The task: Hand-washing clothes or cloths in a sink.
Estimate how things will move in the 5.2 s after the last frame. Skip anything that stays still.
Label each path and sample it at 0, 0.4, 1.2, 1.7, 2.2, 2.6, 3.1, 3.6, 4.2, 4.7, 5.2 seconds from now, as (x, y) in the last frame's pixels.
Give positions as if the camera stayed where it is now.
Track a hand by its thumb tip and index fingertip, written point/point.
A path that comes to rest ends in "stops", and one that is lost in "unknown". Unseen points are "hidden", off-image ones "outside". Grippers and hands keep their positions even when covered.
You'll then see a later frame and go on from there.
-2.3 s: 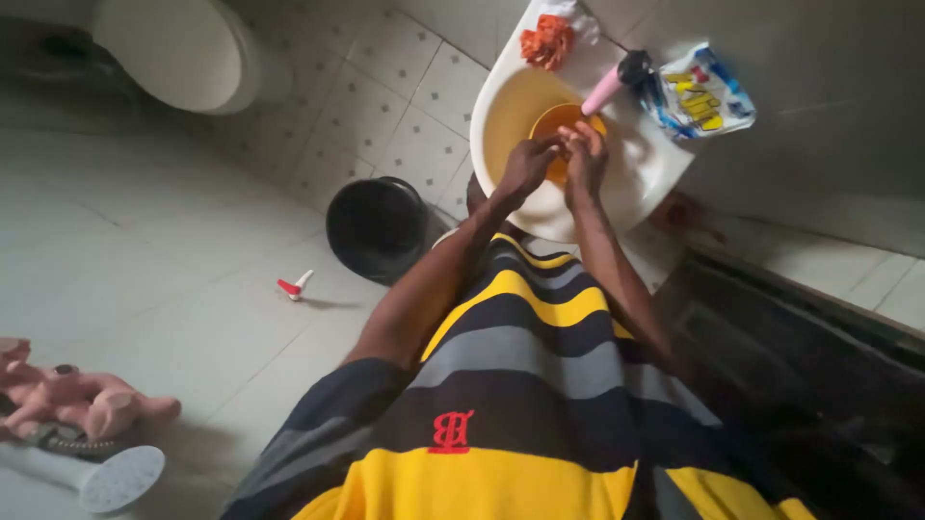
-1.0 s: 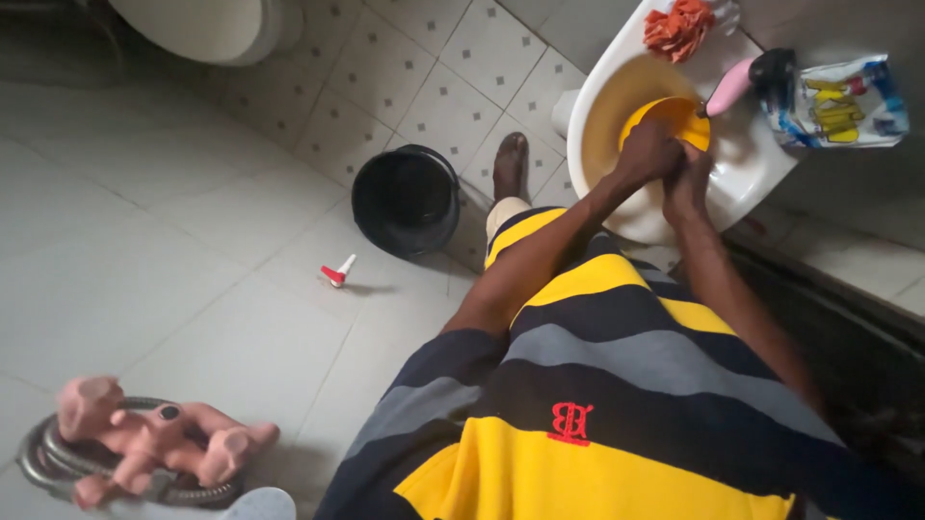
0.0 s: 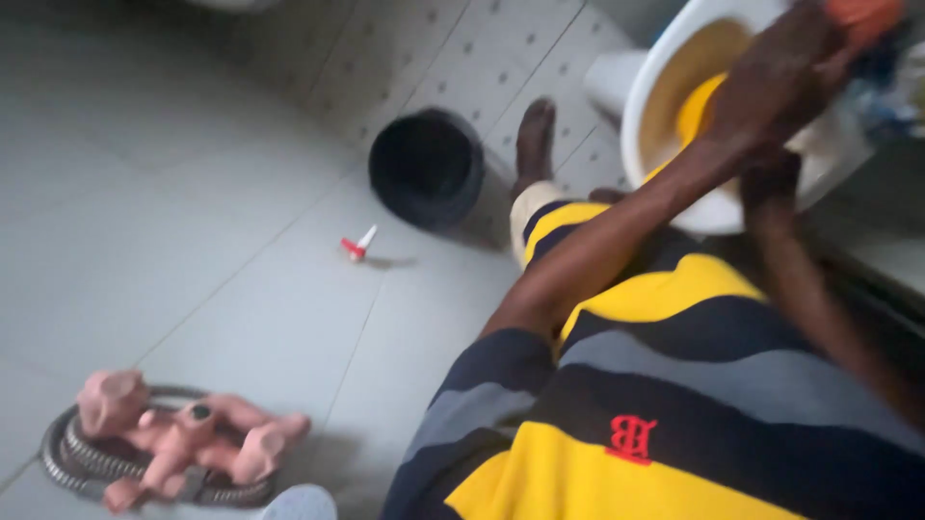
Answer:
orange cloth: (864, 17) (871, 37) (884, 75) (810, 124) (751, 100) (707, 93) (718, 109) (792, 136) (796, 143) (725, 125) (736, 122)
yellow plastic water scoop: (708, 113) (708, 113) (708, 113) (708, 113) (708, 113) (739, 109) (737, 123) (749, 131) (735, 147) (747, 130) (740, 129)
left hand: (843, 55)/(832, 25) (852, 98)/(861, 55) (808, 39)/(823, 36) (738, 109)/(729, 107) (705, 73)/(717, 52) (689, 162)/(694, 129) (675, 158)/(690, 138) (709, 150)/(721, 120) (722, 145)/(734, 116) (712, 142)/(736, 123) (736, 140)/(743, 119)
right hand: (751, 155)/(749, 151) (784, 127)/(790, 112) outside (918, 127)/(924, 137) (766, 117)/(769, 100) (701, 109)/(727, 82) (702, 135)/(730, 95) (796, 121)/(798, 109) (775, 160)/(790, 136) (717, 136)/(725, 111) (721, 117)/(717, 118)

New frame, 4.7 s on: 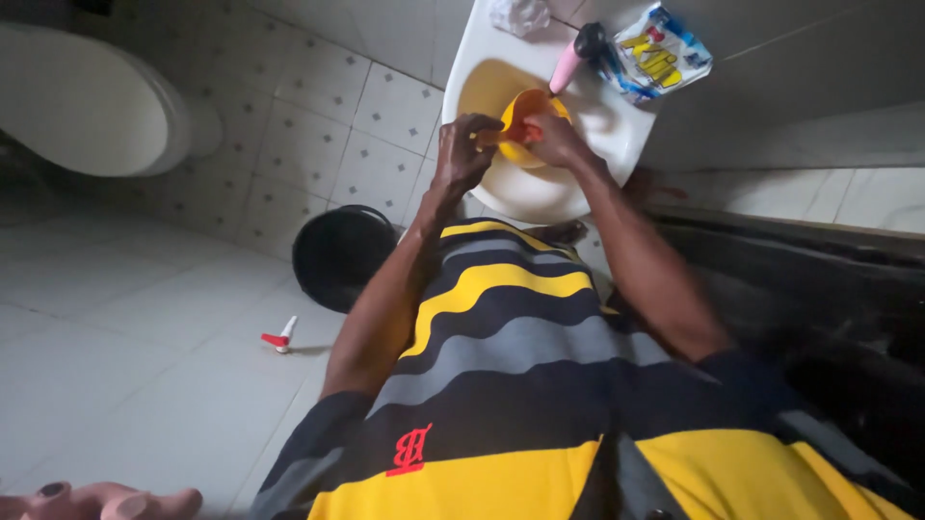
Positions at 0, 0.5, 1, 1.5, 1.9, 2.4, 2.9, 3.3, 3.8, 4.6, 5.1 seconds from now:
orange cloth: (530, 131) (532, 126) (557, 152) (539, 125) hidden hidden hidden hidden hidden hidden (582, 151)
yellow plastic water scoop: (530, 129) (532, 125) (558, 130) (556, 118) (564, 113) (588, 112) (588, 105) (579, 111) (552, 133) (546, 149) (549, 136)
left hand: (490, 143)/(500, 123) (501, 135)/(500, 118) (535, 140)/(539, 116) (545, 145)/(559, 116) (557, 149)/(577, 122) (575, 158)/(608, 125) (576, 156)/(615, 122) (573, 162)/(607, 137) (545, 134)/(550, 110) (540, 136)/(534, 112) (524, 162)/(515, 148)
right hand: (525, 141)/(525, 120) (514, 125)/(516, 127) (562, 130)/(561, 128) (519, 138)/(520, 123) (523, 134)/(535, 109) (539, 120)/(530, 112) (544, 112)/(527, 97) (534, 122)/(518, 113) (542, 129)/(535, 141) (591, 131)/(584, 148) (564, 151)/(571, 159)

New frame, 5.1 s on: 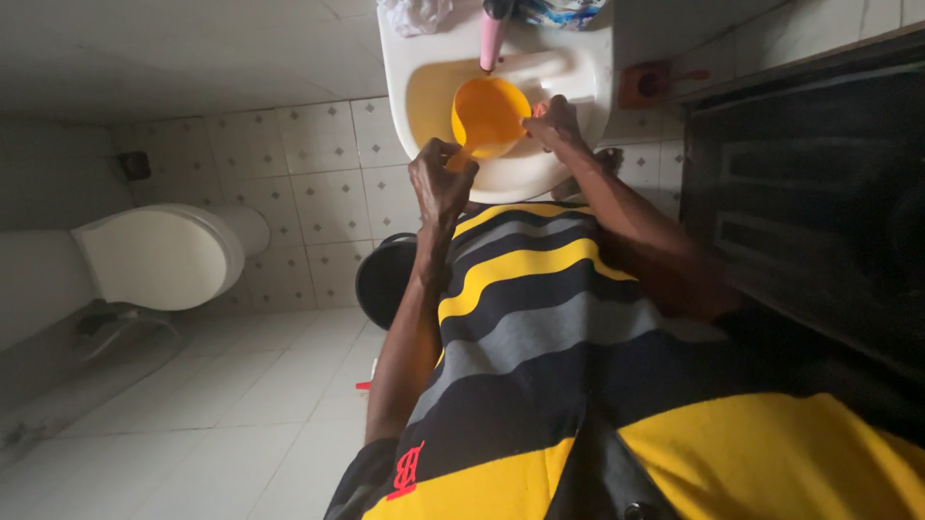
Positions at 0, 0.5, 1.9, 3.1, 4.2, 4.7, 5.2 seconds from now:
orange cloth: (541, 110) (548, 101) (505, 128) (518, 131) (475, 122) stops
left hand: (472, 158)/(458, 148) (473, 170)/(465, 160) (440, 144)/(443, 156) (469, 149)/(461, 122) (451, 154)/(454, 143) (441, 156)/(436, 134) (480, 175)/(473, 141)
right hand: (522, 118)/(533, 123) (530, 106)/(544, 111) (559, 76)/(560, 82) (496, 103)/(503, 88) (511, 126)/(511, 116) (518, 133)/(523, 92) (494, 175)/(490, 122)

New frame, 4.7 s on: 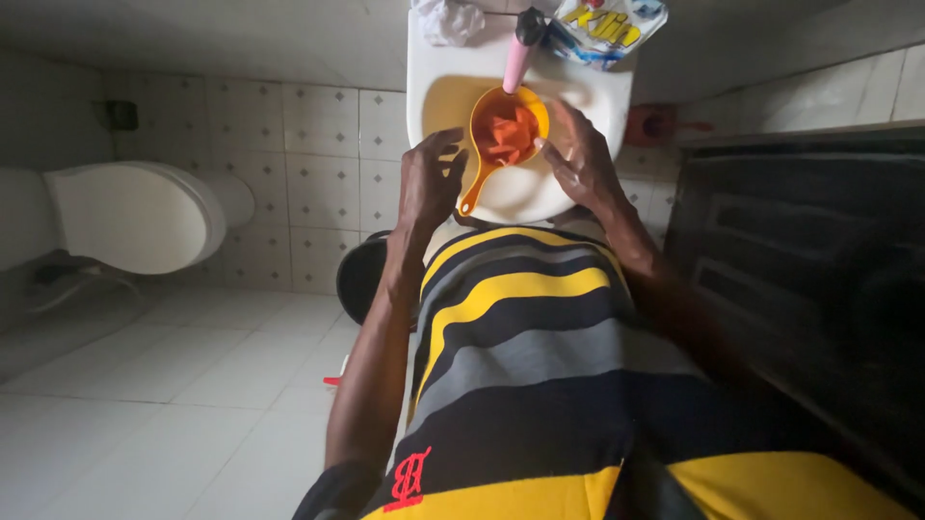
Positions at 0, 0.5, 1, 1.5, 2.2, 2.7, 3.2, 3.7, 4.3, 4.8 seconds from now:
left hand: (463, 153)/(461, 131) (501, 177)/(498, 142) (461, 174)/(455, 151) (453, 147)/(449, 126) (501, 157)/(500, 125) (488, 152)/(490, 125) (486, 159)/(492, 123) (481, 146)/(485, 135) (483, 165)/(508, 167) (462, 165)/(466, 154)
right hand: (541, 142)/(551, 103) (512, 179)/(516, 127) (547, 166)/(551, 127) (554, 148)/(574, 100) (503, 153)/(504, 106) (499, 158)/(507, 120) (493, 154)/(510, 104) (492, 146)/(506, 103) (473, 169)/(482, 153) (468, 154)/(468, 147)

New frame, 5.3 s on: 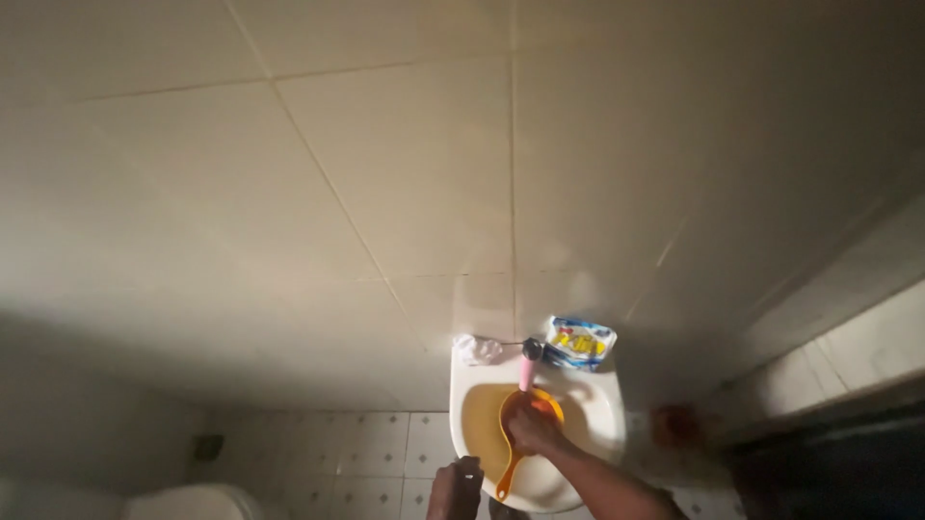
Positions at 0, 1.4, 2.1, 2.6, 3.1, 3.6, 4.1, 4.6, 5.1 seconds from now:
orange cloth: (538, 407) (535, 420) (543, 412) (557, 386) (557, 395) (553, 411) (544, 402) (559, 383) (550, 391)
left hand: (478, 469)/(477, 461) (502, 459)/(509, 451) (502, 435)/(507, 440) (531, 420)/(532, 405) (520, 431)/(519, 417) (508, 437)/(506, 423) (529, 421)/(527, 403) (544, 404)/(532, 399) (525, 394)/(529, 383)
right hand: (513, 450)/(516, 437) (529, 431)/(526, 408) (543, 422)/(544, 412) (574, 372)/(564, 369) (577, 396)/(570, 384) (560, 413)/(549, 389) (554, 399)/(549, 398) (581, 374)/(571, 362) (570, 372)/(563, 364)

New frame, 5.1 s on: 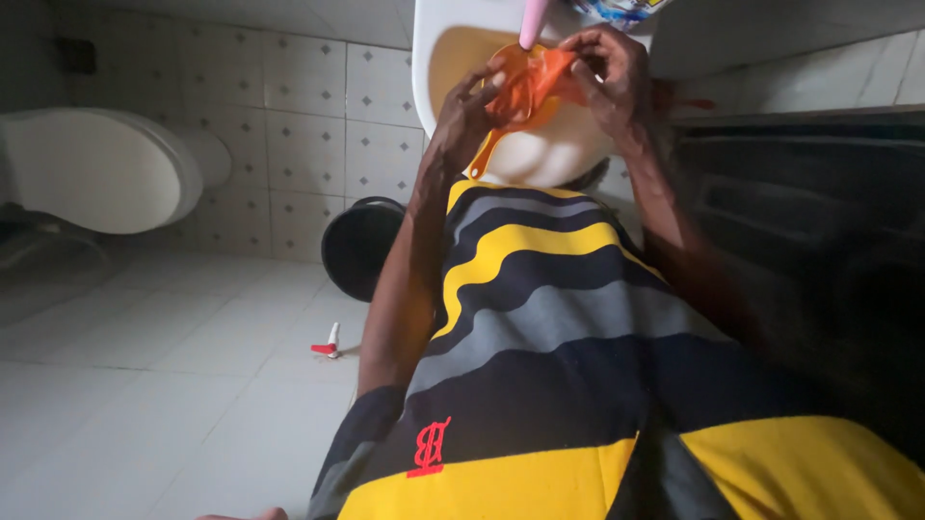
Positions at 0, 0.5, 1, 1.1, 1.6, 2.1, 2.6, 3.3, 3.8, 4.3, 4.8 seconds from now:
orange cloth: (530, 84) (525, 93) (524, 98) (527, 96) (530, 89) (545, 50) (578, 51) (516, 87) (519, 86) (521, 85) (514, 90)
left hand: (497, 83)/(503, 66) (507, 89)/(504, 43) (491, 78)/(491, 48) (499, 83)/(492, 68) (470, 31)/(472, 31) outside (553, 6)/outside (478, 71)/(480, 62) (505, 46)/(503, 45) outside outside
right hand: (574, 60)/(567, 45) (553, 101)/(551, 51) (558, 111)/(553, 103) (571, 103)/(567, 102) (578, 86)/(588, 82) (640, 33)/(650, 29) (621, 55)/(647, 3) (521, 85)/(520, 91) (480, 82)/(484, 66) (523, 97)/(524, 84) (510, 102)/(510, 91)

